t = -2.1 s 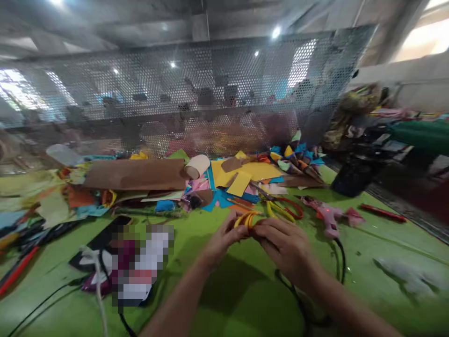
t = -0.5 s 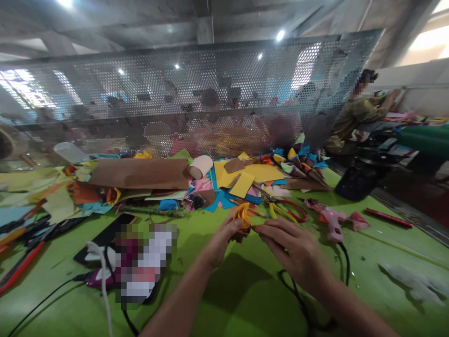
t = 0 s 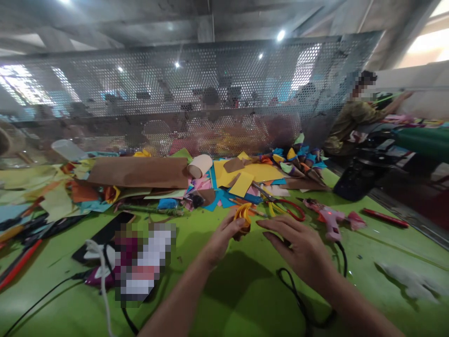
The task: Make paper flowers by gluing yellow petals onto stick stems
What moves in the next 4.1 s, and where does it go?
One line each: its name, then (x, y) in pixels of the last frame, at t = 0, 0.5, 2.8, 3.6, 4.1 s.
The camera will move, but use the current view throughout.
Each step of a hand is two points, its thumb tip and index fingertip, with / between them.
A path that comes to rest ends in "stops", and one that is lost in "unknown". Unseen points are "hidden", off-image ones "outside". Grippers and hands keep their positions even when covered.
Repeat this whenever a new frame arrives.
pink hot glue gun: (329, 218) (329, 218) hidden (290, 228) (288, 229)
right hand: (268, 232)/(259, 225) (334, 218)/(345, 229) unknown

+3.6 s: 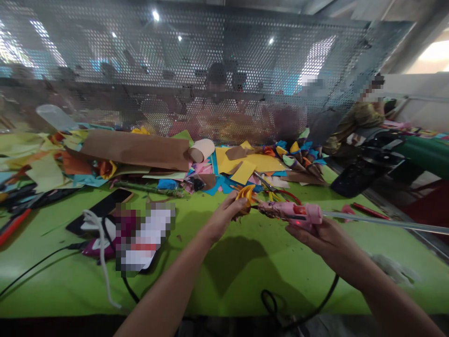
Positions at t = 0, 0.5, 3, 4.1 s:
pink hot glue gun: (297, 213) (293, 215) hidden (328, 208)

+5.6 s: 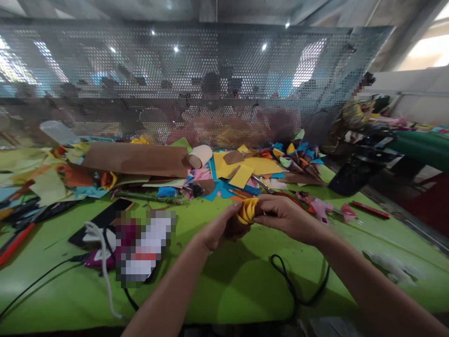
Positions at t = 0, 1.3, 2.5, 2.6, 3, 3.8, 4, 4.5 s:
yellow paper flower: (246, 213) (244, 208) (243, 208) (242, 208) (239, 205) (240, 201) (242, 200) (247, 202)
left hand: (241, 200)/(250, 213) (239, 198)/(251, 211) (236, 196)/(253, 213) (236, 196)/(253, 213) (233, 195)/(246, 208) (247, 219)/(245, 205) (252, 214)/(243, 200) (251, 214)/(245, 203)
right hand: (251, 219)/(251, 223) (252, 219)/(257, 221) (253, 219)/(254, 219) (252, 219)/(255, 220) (258, 208)/(254, 205) (267, 198)/(264, 201) (261, 205)/(257, 205) (255, 208)/(252, 210)

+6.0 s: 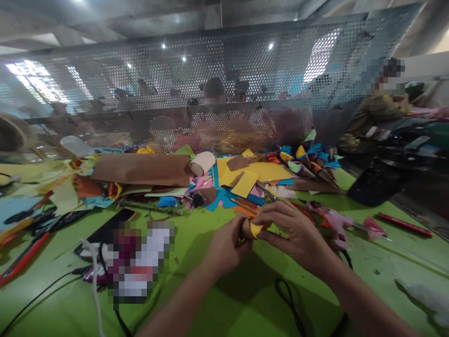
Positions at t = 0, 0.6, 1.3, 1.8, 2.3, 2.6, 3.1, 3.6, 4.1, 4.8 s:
yellow paper flower: (252, 229) (254, 229) (250, 221) (250, 228) (244, 218) (242, 218) (248, 221) stops
left hand: (249, 241)/(252, 224) (260, 237)/(256, 224) (250, 227)/(250, 217) (259, 234)/(254, 226) (246, 225)/(248, 212) (241, 227)/(243, 208) (249, 231)/(252, 211) (242, 225)/(247, 210) (243, 227)/(249, 213) (249, 227)/(252, 220)
right hand: (258, 231)/(254, 224) (259, 228)/(251, 221) (267, 218)/(260, 209) (258, 226)/(250, 222) (281, 211)/(273, 220) (272, 219)/(269, 219) (254, 232)/(249, 234) (257, 228)/(253, 230) (259, 225)/(258, 229) (261, 226)/(262, 227)

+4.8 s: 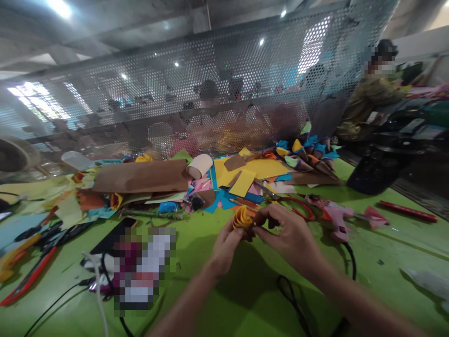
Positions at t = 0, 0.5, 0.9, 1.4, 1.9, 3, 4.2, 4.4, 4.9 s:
yellow paper flower: (243, 222) (238, 219) (237, 218) (235, 216) stops
left hand: (245, 227)/(250, 219) (241, 225)/(247, 223) (240, 223)/(245, 220) (240, 221)/(244, 217) (239, 220)/(242, 218) (239, 220)/(242, 217) (239, 221)/(242, 212) (240, 223)/(243, 213) (237, 219)/(242, 212)
right hand: (257, 224)/(258, 225) (256, 223)/(252, 224) (254, 224)/(248, 224) (254, 226)/(243, 223) (256, 225)/(246, 223) (254, 228)/(244, 220) (254, 227)/(243, 221) (253, 228)/(244, 225) (257, 226)/(245, 219)

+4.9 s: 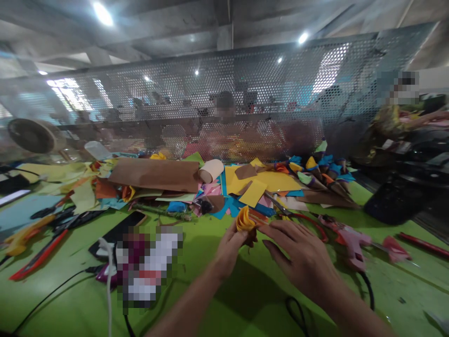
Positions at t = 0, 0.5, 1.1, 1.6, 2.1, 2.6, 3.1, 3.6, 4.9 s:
pink hot glue gun: (352, 239) (352, 239) (352, 239) (352, 239) (352, 239) (352, 239) (352, 239) (356, 245) (284, 249)
left hand: (250, 228)/(254, 223) (251, 230)/(254, 222) (252, 230)/(253, 223) (253, 230)/(255, 223) (252, 230)/(253, 220) (251, 229)/(253, 220) (245, 227)/(247, 214) (243, 227)/(246, 217) (244, 228)/(249, 220)
right hand: (270, 238)/(259, 229) (269, 239)/(259, 229) (267, 241)/(256, 231) (265, 243)/(255, 235) (268, 240)/(258, 230) (269, 238)/(259, 229) (357, 226)/(360, 232) (353, 252)/(367, 268) (295, 259)/(288, 261)

